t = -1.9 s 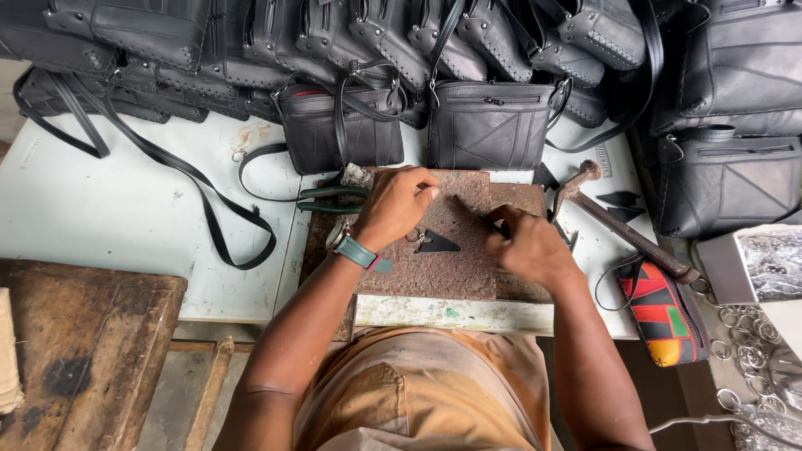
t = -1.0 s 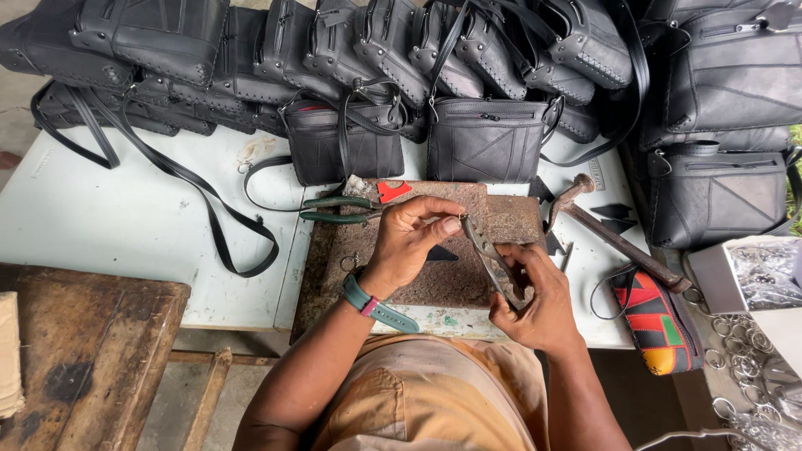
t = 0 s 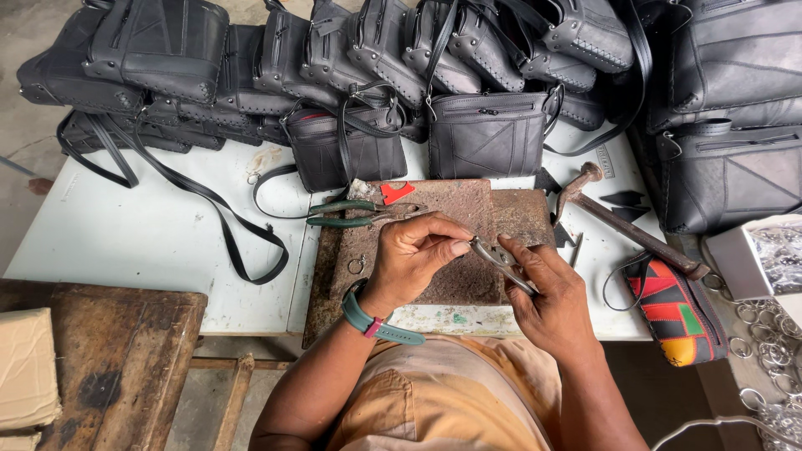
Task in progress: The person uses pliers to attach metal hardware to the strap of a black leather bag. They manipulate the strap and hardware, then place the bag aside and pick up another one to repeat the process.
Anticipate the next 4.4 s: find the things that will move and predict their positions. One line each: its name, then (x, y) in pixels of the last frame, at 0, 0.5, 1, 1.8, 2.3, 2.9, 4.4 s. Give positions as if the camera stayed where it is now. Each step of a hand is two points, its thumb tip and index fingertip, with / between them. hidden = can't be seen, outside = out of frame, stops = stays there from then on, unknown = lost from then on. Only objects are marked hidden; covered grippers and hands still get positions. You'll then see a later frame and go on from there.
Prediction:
silver slip-joint pliers: (504, 263) (506, 261) (503, 259) (524, 257) (507, 260) (489, 262) (496, 247)
small black leather pull tab: (447, 252) (447, 252) (447, 252) (447, 252) (447, 240) (433, 235) (446, 233)
tiny metal jump ring: (474, 239) (474, 237) (471, 237) (498, 231) (491, 234) (471, 232) (484, 219)
left hand: (463, 247)/(467, 239) (461, 239)/(465, 236) (462, 242)/(461, 234) (453, 246)/(456, 235) (452, 240)/(450, 230) (455, 239)/(454, 225) (475, 228)/(474, 216)
right hand: (505, 282)/(505, 238) (511, 277)/(509, 228) (511, 277)/(504, 232) (528, 277)/(527, 264) (497, 282)/(505, 299) (480, 283)/(488, 299) (481, 259)/(492, 274)

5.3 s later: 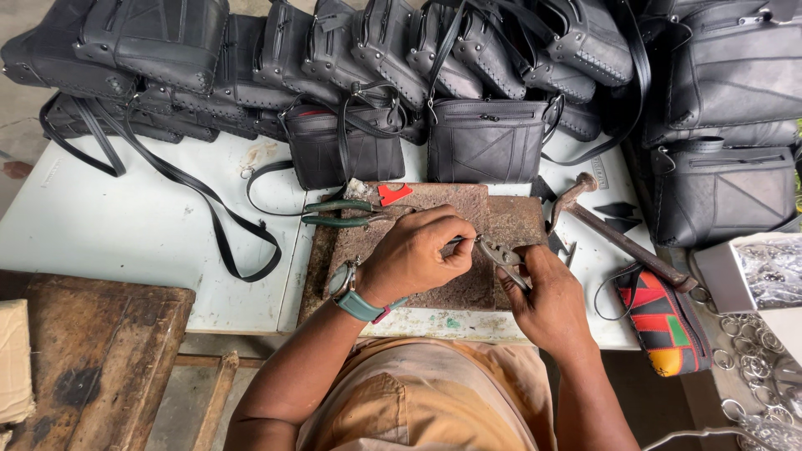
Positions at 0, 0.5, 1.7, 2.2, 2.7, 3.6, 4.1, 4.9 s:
tiny metal jump ring: (479, 238) (478, 243) (492, 248) (492, 245) (499, 236) (488, 241) (473, 246) (474, 248)
left hand: (469, 245)/(467, 238) (465, 248)/(463, 242) (482, 259)/(481, 244) (484, 251)/(482, 239) (488, 250)/(484, 239) (478, 249)/(481, 235) (460, 251)/(464, 240) (463, 256)/(465, 247)
right hand: (499, 272)/(518, 262) (498, 277)/(518, 264) (485, 267)/(495, 275) (488, 270)/(498, 271) (503, 263)/(514, 275) (483, 279)/(485, 288) (494, 281)/(509, 277) (500, 285)/(520, 284)

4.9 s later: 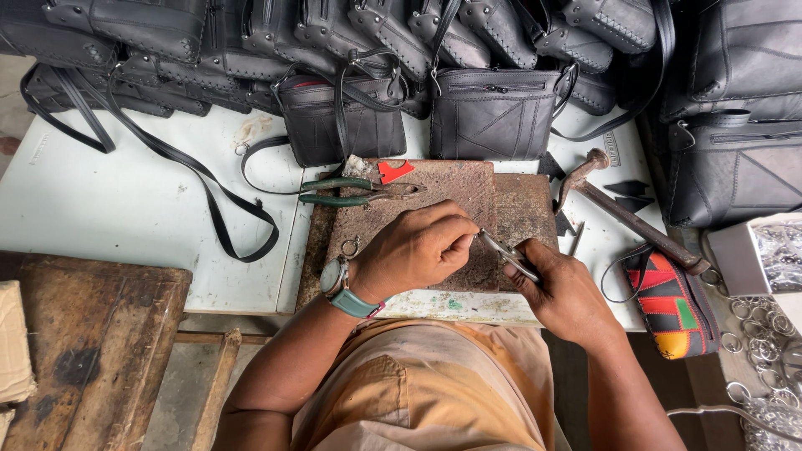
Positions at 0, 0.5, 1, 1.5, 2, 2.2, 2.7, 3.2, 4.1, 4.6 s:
silver slip-joint pliers: (509, 256) (497, 242) (501, 217) (502, 225) (535, 211) (521, 241) (550, 223) (526, 249) stops
small black leather pull tab: (455, 236) (460, 234) (486, 219) (485, 234) (487, 247) (477, 250) (501, 246) (496, 263) stops
tiny metal jump ring: (481, 232) (478, 211) (490, 186) (489, 198) (489, 219) (487, 219) hidden hidden (502, 227) (501, 229)
left hand: (469, 241)/(472, 232) (463, 221)/(466, 212) (478, 199)/(484, 188) (480, 199)/(480, 201) (479, 216)/(477, 211) (481, 217)/(480, 215) (491, 215)/(487, 210) (489, 231)/(487, 225) (494, 228)/(490, 224) (495, 229)/(492, 225)
right hand: (507, 270)/(527, 268) (492, 258)/(500, 271) (505, 233)/(512, 231) (500, 239)/(510, 242) (502, 236)/(501, 241) (507, 247)/(511, 239) (510, 251)/(502, 243) (501, 269)/(500, 268) (516, 262)/(532, 241) (514, 265)/(529, 237)

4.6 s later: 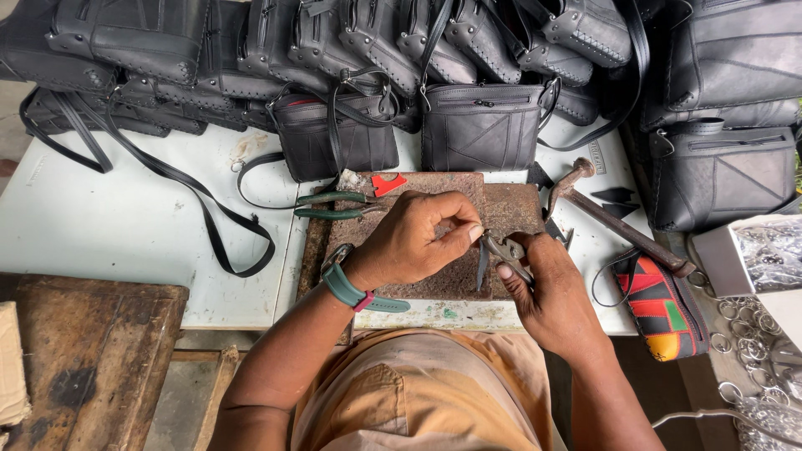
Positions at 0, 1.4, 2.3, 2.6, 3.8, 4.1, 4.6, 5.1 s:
silver slip-joint pliers: (510, 257) (563, 250) (585, 282) (588, 292) (528, 265) (563, 262) (511, 219) (487, 232)
small black leather pull tab: (482, 266) (543, 262) (568, 294) (569, 298) (512, 268) (547, 265) (496, 237) hidden
black leather zip bag with strap: (481, 128) (490, 126) (486, 265) (494, 268) (458, 235) stops
left hand: (478, 233)/(476, 230) (481, 112)/(461, 72) (443, 257)/(428, 228) (478, 239)/(459, 218) (440, 182)/(435, 181) (434, 178)/(434, 175) (449, 191)/(456, 188) (460, 212)/(449, 190)
right hand: (499, 268)/(513, 241) (553, 251)/(552, 262) (530, 289)/(551, 255) (524, 284)/(548, 258) (478, 256)/(503, 243) (514, 258)/(530, 234) (509, 225)/(492, 196) (494, 254)/(486, 201)

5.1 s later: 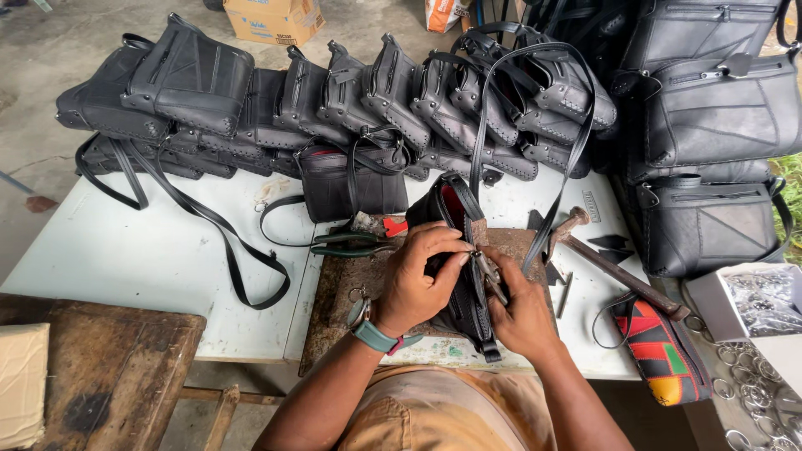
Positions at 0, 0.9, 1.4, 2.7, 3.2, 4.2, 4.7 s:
silver slip-joint pliers: (490, 276) (484, 267) (486, 277) (507, 280) (492, 285) (522, 294) (518, 285)
black leather zip bag with strap: (459, 269) (461, 266) (460, 281) (473, 301) (464, 296) (454, 299) (458, 303)
left hand: (463, 256)/(453, 235) (473, 255)/(477, 246) (463, 261)/(466, 252) (474, 271)/(472, 260) (473, 270)/(471, 255) (448, 277)/(455, 263) (462, 292)/(468, 280)
right hand: (496, 297)/(488, 247) (486, 285)/(489, 251) (492, 298)/(489, 258) (529, 303)/(531, 274) (499, 314)/(499, 299) (528, 313)/(522, 250) (529, 302)/(517, 232)

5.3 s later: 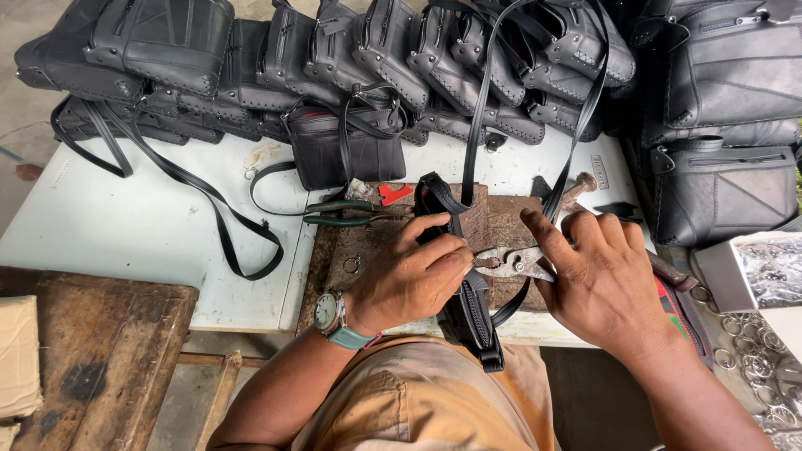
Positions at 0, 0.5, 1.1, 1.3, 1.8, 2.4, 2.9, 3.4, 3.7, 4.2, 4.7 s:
silver slip-joint pliers: (519, 263) (522, 267) (523, 270) (521, 274) (532, 278) (522, 280) (521, 279) (518, 275) (522, 272) (575, 265) (562, 261)
left hand: (467, 272)/(468, 263) (468, 278)/(469, 268) (470, 281)/(475, 270) (469, 283)/(473, 273) (470, 285)/(473, 271) (471, 281)/(472, 270) (471, 280)/(472, 269) (468, 279)/(469, 267) (469, 279)/(470, 266) (459, 249)/(457, 237) (477, 241)/(470, 235)
right hand: (537, 278)/(528, 212) (545, 278)/(542, 238) (548, 278)/(546, 255) (548, 279)/(542, 255) (557, 291)/(549, 244) (548, 296)/(549, 248) (545, 294)/(556, 252) (554, 285)/(559, 272) (538, 288)/(541, 259) (574, 288)/(598, 270) (561, 289)/(575, 261)

